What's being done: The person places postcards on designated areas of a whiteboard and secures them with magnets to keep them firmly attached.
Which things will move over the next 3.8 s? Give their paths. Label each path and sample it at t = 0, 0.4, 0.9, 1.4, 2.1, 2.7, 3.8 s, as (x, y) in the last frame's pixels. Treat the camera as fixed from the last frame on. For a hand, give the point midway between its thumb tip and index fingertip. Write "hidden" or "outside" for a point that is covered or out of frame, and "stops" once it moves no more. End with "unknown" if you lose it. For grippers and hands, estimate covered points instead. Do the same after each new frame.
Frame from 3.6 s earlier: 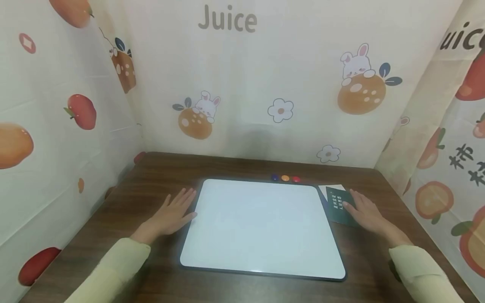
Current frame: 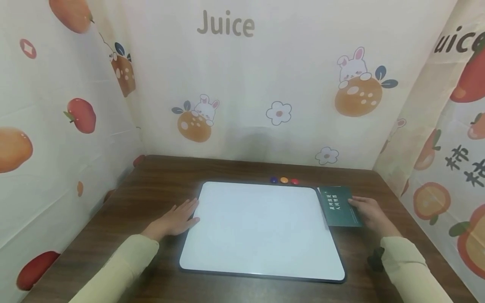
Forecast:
dark green postcard: (339, 206) (334, 209) (324, 212) (317, 215) (311, 216) (311, 219) (310, 221)
right hand: (355, 200) (348, 203) (335, 205) (328, 207) (322, 209) (322, 213) (322, 219)

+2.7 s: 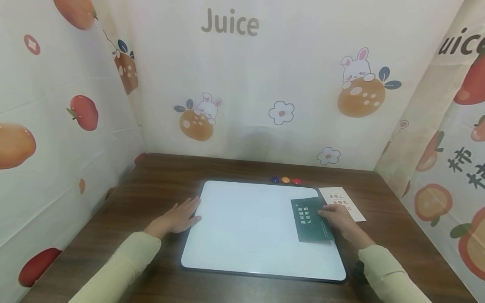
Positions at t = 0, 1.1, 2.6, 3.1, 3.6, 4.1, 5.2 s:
right hand: (324, 213) (323, 219) (324, 213) (317, 199) (314, 190) (307, 182) (298, 182)

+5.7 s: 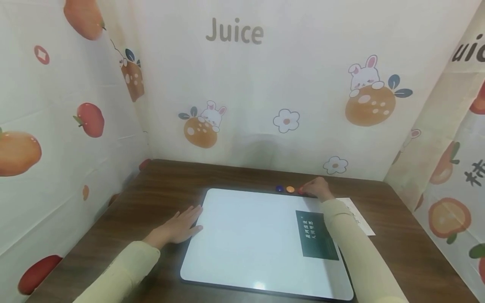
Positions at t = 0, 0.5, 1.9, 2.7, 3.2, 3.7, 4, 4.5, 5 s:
red round magnet: (302, 190) (305, 190) (311, 205) (310, 210) stops
right hand: (303, 191) (308, 189) (311, 207) (310, 211) (311, 211) (312, 211) (313, 212) (320, 209) (339, 209)

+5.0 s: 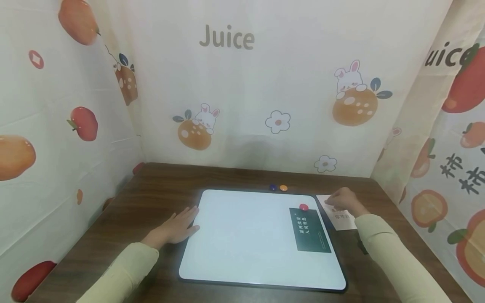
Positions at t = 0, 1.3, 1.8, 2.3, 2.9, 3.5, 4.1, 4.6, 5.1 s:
cream postcard with red text: (339, 213) (338, 211) (339, 210) (340, 212) (342, 211) (342, 214) (337, 213) (326, 214) (320, 215)
right hand: (330, 205) (348, 208) (350, 209) (351, 211) (350, 212) (352, 211) (343, 209) (333, 209) (326, 212)

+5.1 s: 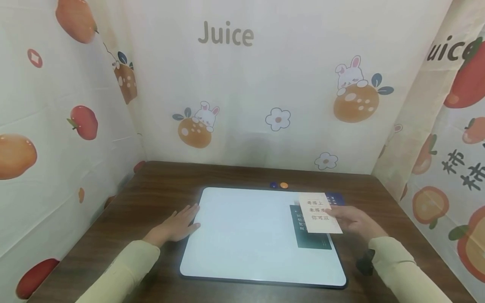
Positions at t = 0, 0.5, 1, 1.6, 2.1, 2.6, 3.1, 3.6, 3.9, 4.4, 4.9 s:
cream postcard with red text: (320, 213) (311, 213) (302, 214) (288, 216) (280, 220) (277, 223) stops
right hand: (326, 209) (318, 209) (310, 211) (298, 213) (288, 216) (288, 217) (288, 219) (287, 223) stops

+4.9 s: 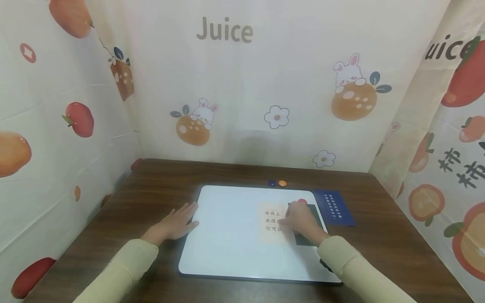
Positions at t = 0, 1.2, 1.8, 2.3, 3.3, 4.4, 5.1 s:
orange round magnet: (282, 183) (282, 183) (282, 183) (282, 182) (283, 181) (278, 186) (274, 194)
right hand: (284, 223) (290, 184) (289, 181) (284, 182) (285, 182) (279, 187) (275, 195)

